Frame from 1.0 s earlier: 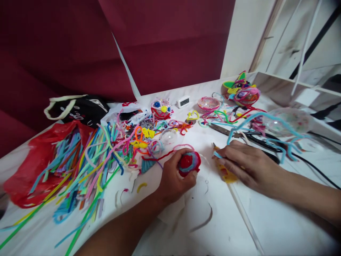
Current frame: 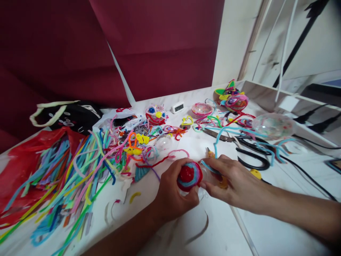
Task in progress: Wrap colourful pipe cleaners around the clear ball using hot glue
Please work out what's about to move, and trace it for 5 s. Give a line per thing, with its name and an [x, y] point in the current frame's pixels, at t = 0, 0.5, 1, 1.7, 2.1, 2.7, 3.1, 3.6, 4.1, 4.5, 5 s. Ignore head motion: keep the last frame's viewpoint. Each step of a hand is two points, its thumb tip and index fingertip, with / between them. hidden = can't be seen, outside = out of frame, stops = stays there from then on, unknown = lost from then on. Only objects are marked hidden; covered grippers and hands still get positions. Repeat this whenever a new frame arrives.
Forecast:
clear ball wrapped in red and blue pipe cleaners: [190, 176] [190, 176] [190, 176] [190, 173] [191, 172] [192, 175] [186, 167] [181, 160] stops
light blue pipe cleaner: [223, 130] [224, 130] [224, 133] [223, 135] [226, 134] [225, 135] [236, 122] [223, 131] [221, 140] stops
left hand: [193, 187]/[193, 162] [193, 188]/[192, 162] [195, 187]/[193, 162] [197, 184]/[185, 160] [197, 185]/[186, 160] [197, 188]/[188, 160] [191, 178]/[180, 154] [182, 164]/[175, 151] [178, 161]/[173, 150] [177, 161]/[173, 151] [184, 166]/[175, 150]
right hand: [202, 182]/[208, 180] [202, 183]/[205, 177] [204, 183]/[205, 177] [202, 180]/[209, 177] [202, 180]/[208, 177] [206, 183]/[209, 179] [213, 160]/[208, 158] [229, 137]/[224, 136] [238, 177]/[225, 167] [233, 177]/[225, 168] unknown

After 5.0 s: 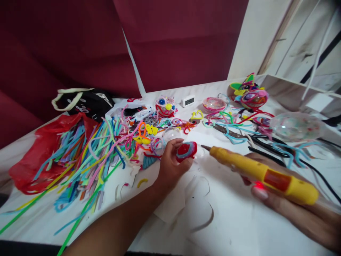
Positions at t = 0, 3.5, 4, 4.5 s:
clear ball wrapped in red and blue pipe cleaners: [187, 151] [191, 155] stops
yellow hot glue gun: hidden [257, 168] [263, 168] [262, 176]
left hand: [192, 158]/[183, 142] [196, 166]/[188, 144] [197, 168]/[188, 144] [195, 166]/[186, 144]

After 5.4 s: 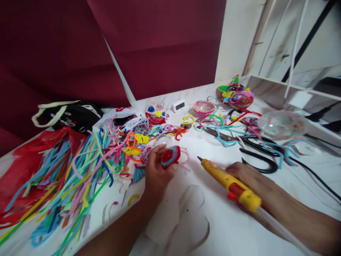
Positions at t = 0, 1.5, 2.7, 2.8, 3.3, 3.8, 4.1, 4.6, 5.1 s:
clear ball wrapped in red and blue pipe cleaners: [172, 156] [178, 163] [182, 167] [182, 167] [183, 167] [184, 168] [186, 169] [187, 170] [186, 172]
light blue pipe cleaner: [223, 141] [207, 160] [207, 184] [207, 184] [207, 183] [211, 184] [212, 185] [215, 184] [215, 187]
left hand: [176, 164]/[166, 148] [184, 173]/[173, 152] [188, 178]/[177, 154] [188, 178]/[178, 154] [189, 178]/[178, 155] [191, 179]/[179, 156] [193, 181]/[181, 156] [196, 183]/[182, 156] [194, 185]/[181, 156]

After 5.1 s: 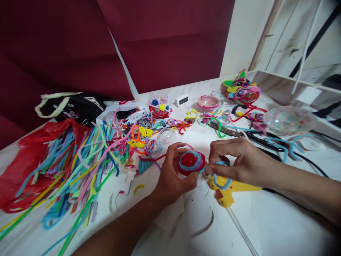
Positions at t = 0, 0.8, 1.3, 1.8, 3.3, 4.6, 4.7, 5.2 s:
light blue pipe cleaner: [222, 176] [222, 174] [223, 175] [224, 176] [225, 176] [224, 174] [224, 173] [225, 170]
left hand: [199, 175]/[186, 147] [196, 177]/[185, 146] [198, 180]/[187, 147] [198, 181]/[187, 147] [197, 185]/[188, 147] [203, 189]/[184, 145] [203, 187]/[182, 143] [199, 180]/[181, 142]
right hand: [208, 168]/[217, 172] [206, 172]/[213, 166] [208, 175]/[214, 167] [209, 174]/[214, 166] [211, 171]/[208, 155] [211, 168]/[202, 147] [211, 166]/[204, 146] [213, 161]/[210, 142]

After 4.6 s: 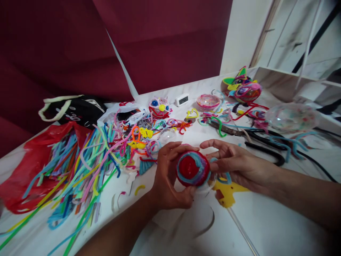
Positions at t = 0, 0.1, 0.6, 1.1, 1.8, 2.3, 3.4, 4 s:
clear ball wrapped in red and blue pipe cleaners: [194, 169] [194, 167] [195, 161] [195, 161] [197, 164] [198, 173] [198, 176] [196, 173]
light blue pipe cleaner: [224, 175] [224, 174] [224, 171] [224, 171] [226, 169] [226, 171] [222, 168] [215, 161]
left hand: [202, 190]/[183, 147] [202, 189]/[181, 145] [198, 181]/[180, 143] [199, 182]/[182, 144] [199, 197]/[197, 150] [206, 204]/[208, 158] [207, 201]/[215, 173] [205, 196]/[210, 168]
right hand: [211, 169]/[202, 147] [210, 167]/[203, 146] [212, 162]/[209, 143] [209, 158]/[210, 143] [211, 160]/[209, 141] [210, 165]/[207, 146] [208, 163]/[205, 147] [207, 146]/[208, 148]

